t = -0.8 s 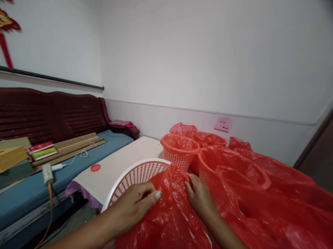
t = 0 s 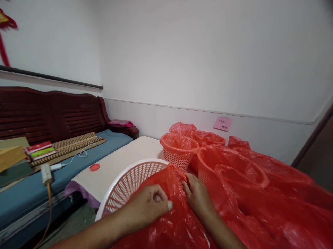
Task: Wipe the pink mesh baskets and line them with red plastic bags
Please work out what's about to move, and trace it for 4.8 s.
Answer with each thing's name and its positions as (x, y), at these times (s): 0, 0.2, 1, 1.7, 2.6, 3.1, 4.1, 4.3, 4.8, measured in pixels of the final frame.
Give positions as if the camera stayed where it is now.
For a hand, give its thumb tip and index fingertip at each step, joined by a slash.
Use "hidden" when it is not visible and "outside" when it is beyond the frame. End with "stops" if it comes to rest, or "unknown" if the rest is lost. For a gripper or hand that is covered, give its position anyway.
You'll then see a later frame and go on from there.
pale pink mesh basket: (150, 206) (149, 207) (150, 208) (148, 207) (151, 210) (161, 196) (157, 189) stops
red plastic bag: (166, 216) (159, 208) (150, 203) (150, 201) (148, 203) (161, 179) (161, 174) (161, 173) (163, 178)
left hand: (173, 208)/(167, 207) outside unknown
right hand: (185, 180)/(181, 179) (187, 180)/(182, 178) (186, 181)/(181, 173) (185, 183)/(183, 163) (185, 180)/(179, 171) (190, 174)/(186, 170) (187, 174)/(187, 172) (187, 173)/(188, 174) (193, 178)/(194, 180)

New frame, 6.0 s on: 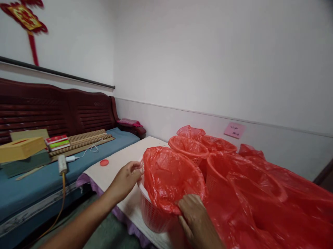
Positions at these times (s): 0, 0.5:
left hand: (145, 169)/(144, 167) (152, 161)/(152, 165)

